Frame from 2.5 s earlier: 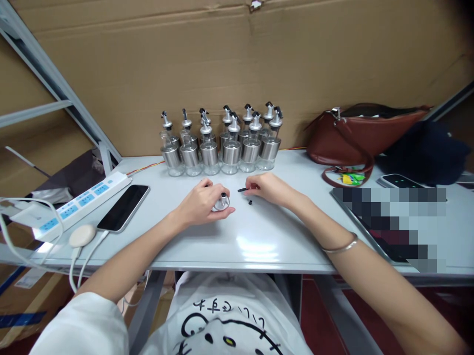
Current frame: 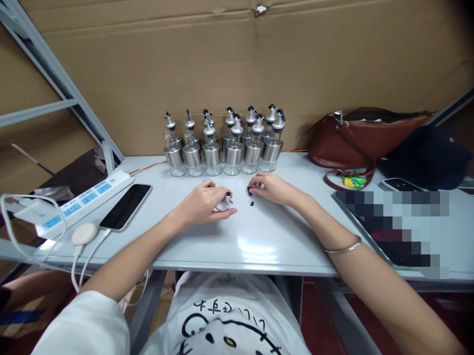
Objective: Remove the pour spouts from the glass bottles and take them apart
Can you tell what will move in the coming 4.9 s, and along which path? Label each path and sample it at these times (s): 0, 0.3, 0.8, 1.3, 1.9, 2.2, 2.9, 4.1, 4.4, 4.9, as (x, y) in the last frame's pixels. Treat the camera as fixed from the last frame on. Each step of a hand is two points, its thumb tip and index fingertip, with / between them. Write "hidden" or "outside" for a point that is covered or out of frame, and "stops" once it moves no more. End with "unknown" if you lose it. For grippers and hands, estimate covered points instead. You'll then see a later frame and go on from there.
steel pour spout: (224, 204) (223, 204) (223, 203) (224, 199) (232, 199) (231, 199) (230, 196) (232, 198) (227, 191) (209, 172)
small black nozzle cap: (228, 194) (228, 194) (228, 194) (233, 188) (241, 195) (240, 195) (240, 196) hidden hidden hidden
black ribbed stopper: hidden hidden hidden hidden (223, 201) (222, 202) (223, 196) (226, 205) (222, 199) (208, 180)
left hand: (235, 210)/(228, 202) (236, 210)/(228, 201) (236, 209)/(228, 201) (235, 209)/(223, 195) (236, 210)/(230, 197) (236, 211)/(231, 197) (234, 201)/(231, 190) (234, 187)/(235, 202) (228, 182)/(233, 197) (205, 168)/(215, 174)
right hand: (251, 190)/(249, 190) (249, 190)/(249, 192) (256, 194)/(251, 192) (260, 192)/(253, 192) (255, 195)/(249, 191) (257, 193)/(253, 196) (241, 186)/(244, 198) (241, 182)/(245, 201) (246, 176)/(248, 186) (251, 191)/(253, 193)

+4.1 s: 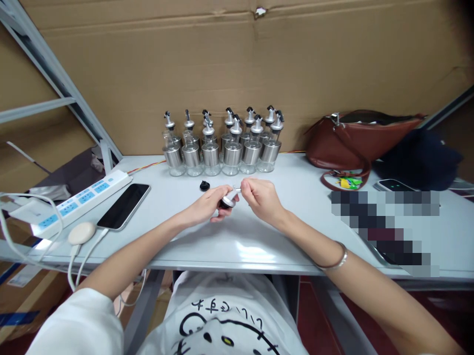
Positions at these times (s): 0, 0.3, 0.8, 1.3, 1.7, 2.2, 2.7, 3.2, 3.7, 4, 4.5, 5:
steel pour spout: (230, 197) (225, 191) (208, 171) (203, 169) (203, 168) (204, 169) (205, 170) (216, 179) (226, 195) (232, 192) (228, 194) (228, 189)
small black nozzle cap: (250, 204) (250, 204) (250, 204) (250, 204) (249, 203) (248, 203) (258, 201) stops
black ribbed stopper: (224, 204) (220, 199) (207, 180) (202, 178) (202, 177) (203, 178) (203, 179) (211, 184) (223, 195) (226, 190) (223, 193) (222, 188)
left hand: (232, 187)/(234, 201) (226, 181)/(231, 196) (204, 167)/(214, 174) (199, 165)/(209, 170) (199, 164)/(208, 170) (200, 164)/(209, 171) (201, 163)/(210, 171) (219, 172)/(217, 181) (228, 185)/(228, 184) (227, 196)/(227, 191) (224, 192)/(215, 196) (221, 181)/(214, 193)
right hand: (240, 182)/(243, 201) (244, 176)/(246, 185) (249, 191)/(251, 193) (260, 205)/(254, 202) (255, 205)/(250, 205) (253, 204)/(249, 206) (263, 202)/(259, 202) (253, 188)/(256, 189) (227, 197)/(229, 200) (232, 191)/(235, 200) (227, 195)/(229, 205) (232, 194)/(229, 191)

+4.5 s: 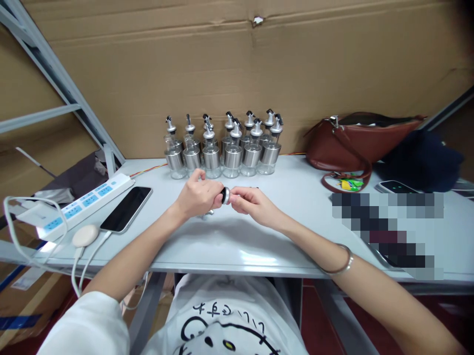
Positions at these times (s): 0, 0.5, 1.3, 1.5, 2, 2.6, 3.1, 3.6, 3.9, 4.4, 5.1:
steel pour spout: (228, 196) (228, 191) (239, 178) (235, 182) (228, 191) (222, 200) (216, 208) stops
black ribbed stopper: (224, 195) (222, 190) (194, 160) (195, 179) (205, 182) stops
glass bottle with steel sleeve: (212, 161) (212, 161) (212, 161) (212, 161) (212, 161) (212, 161) (212, 161) (214, 156) (216, 152) (251, 216) (251, 241)
steel pour spout: (209, 133) (209, 133) (209, 133) (209, 133) (209, 133) (209, 133) (209, 133) (210, 126) (211, 121) (248, 179) (261, 192)
black spout lever: (208, 124) (208, 124) (208, 124) (208, 124) (208, 124) (208, 124) (208, 124) (209, 116) (210, 109) (248, 167) (262, 186)
left hand: (225, 195)/(216, 199) (221, 183)/(215, 196) (197, 167)/(199, 162) (195, 180)/(197, 177) (201, 180)/(208, 178) (224, 198)/(223, 199) (217, 178)/(213, 164) unknown
right hand: (227, 197)/(230, 207) (232, 197)/(229, 194) (241, 174)/(239, 187) (237, 182)/(233, 185) (231, 198)/(238, 196) (229, 220)/(216, 209) (230, 205)/(219, 195) (246, 179)/(239, 177) (255, 170)/(250, 166) (247, 236)/(231, 218) (264, 264)/(229, 240)

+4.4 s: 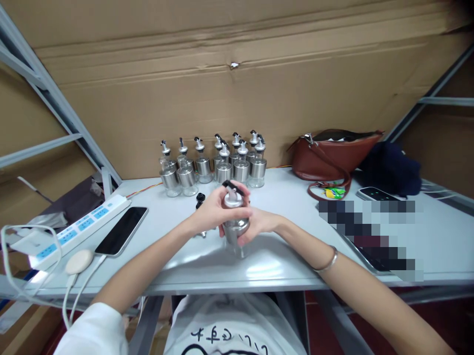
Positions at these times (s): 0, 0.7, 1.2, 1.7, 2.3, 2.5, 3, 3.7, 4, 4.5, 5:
glass bottle with steel sleeve: (236, 230) (236, 253) (249, 252) (250, 255) (246, 244) (250, 249) (248, 245) (221, 183) (210, 173) (206, 175) (186, 179)
steel pour spout: (233, 196) (241, 208) (243, 209) (244, 208) (236, 204) (238, 208) (234, 241) (209, 164) (204, 155) (200, 162) (231, 210)
black spout lever: (231, 186) (242, 203) (241, 205) (240, 191) (226, 189) (230, 203) hidden hidden hidden hidden (235, 205)
left hand: (254, 217)/(246, 200) (275, 211)/(249, 227) (273, 200)/(257, 220) (268, 187)/(255, 214) (254, 183)/(247, 213) (254, 194)/(252, 219) (227, 226)/(243, 216) (208, 164)/(212, 163) (200, 159)/(206, 156) (198, 164)/(202, 155) (230, 214)/(231, 194)
right hand: (238, 250)/(223, 233) (254, 277)/(222, 255) (267, 270)/(235, 256) (280, 273)/(234, 257) (268, 264)/(232, 247) (271, 267)/(236, 250) (270, 263)/(234, 241) (252, 174)/(240, 176) (256, 171)/(246, 171) (251, 175)/(239, 176) (227, 213)/(235, 208)

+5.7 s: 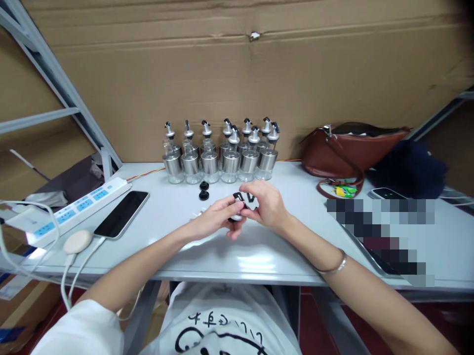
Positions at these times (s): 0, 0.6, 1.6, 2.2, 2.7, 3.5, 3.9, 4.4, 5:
steel pour spout: (239, 206) (242, 225) (220, 192) (222, 190) (220, 187) (220, 187) (223, 188) (221, 189) (233, 208)
black spout lever: (241, 197) (246, 212) (260, 194) stops
small black nozzle cap: hidden hidden (214, 182) (217, 181) (216, 178) (217, 178) (223, 179) (222, 179) (240, 197)
left hand: (248, 204)/(238, 212) (255, 250)/(245, 239) (227, 192)/(223, 190) (228, 191)/(224, 191) (228, 191)/(222, 189) (229, 191)/(223, 190) (233, 188)/(224, 194) (231, 186)/(224, 194) (244, 209)/(233, 214)
right hand: (242, 215)/(234, 199) (247, 224)/(237, 212) (264, 195)/(256, 198) (259, 188)/(259, 191) (255, 196)/(253, 199) (249, 200)/(248, 202) (249, 193)/(252, 198) (261, 189)/(252, 192) (243, 194)/(237, 199)

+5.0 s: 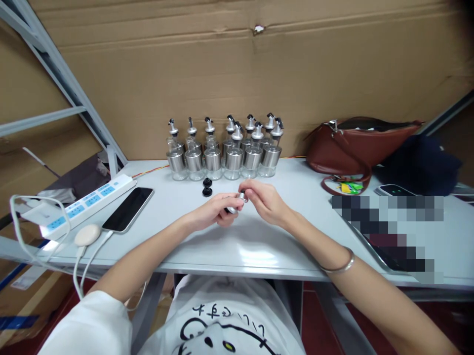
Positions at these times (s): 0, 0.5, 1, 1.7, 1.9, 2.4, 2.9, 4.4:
steel pour spout: (236, 203) (235, 206) (234, 207) (239, 206) (235, 197) (228, 185) stops
small black nozzle cap: (243, 192) (244, 194) (242, 198) hidden hidden hidden hidden (262, 203)
left hand: (247, 204)/(236, 210) (243, 205)/(237, 214) (244, 209)/(235, 216) (241, 216)/(238, 216) (241, 205)/(237, 208) (235, 191)/(231, 193) stops
right hand: (247, 189)/(241, 195) (245, 192)/(243, 201) (243, 194)/(242, 203) (244, 191)/(248, 202) (247, 181)/(253, 191) (258, 180)/(263, 187) (269, 193)/(265, 196) (266, 208)/(259, 205)

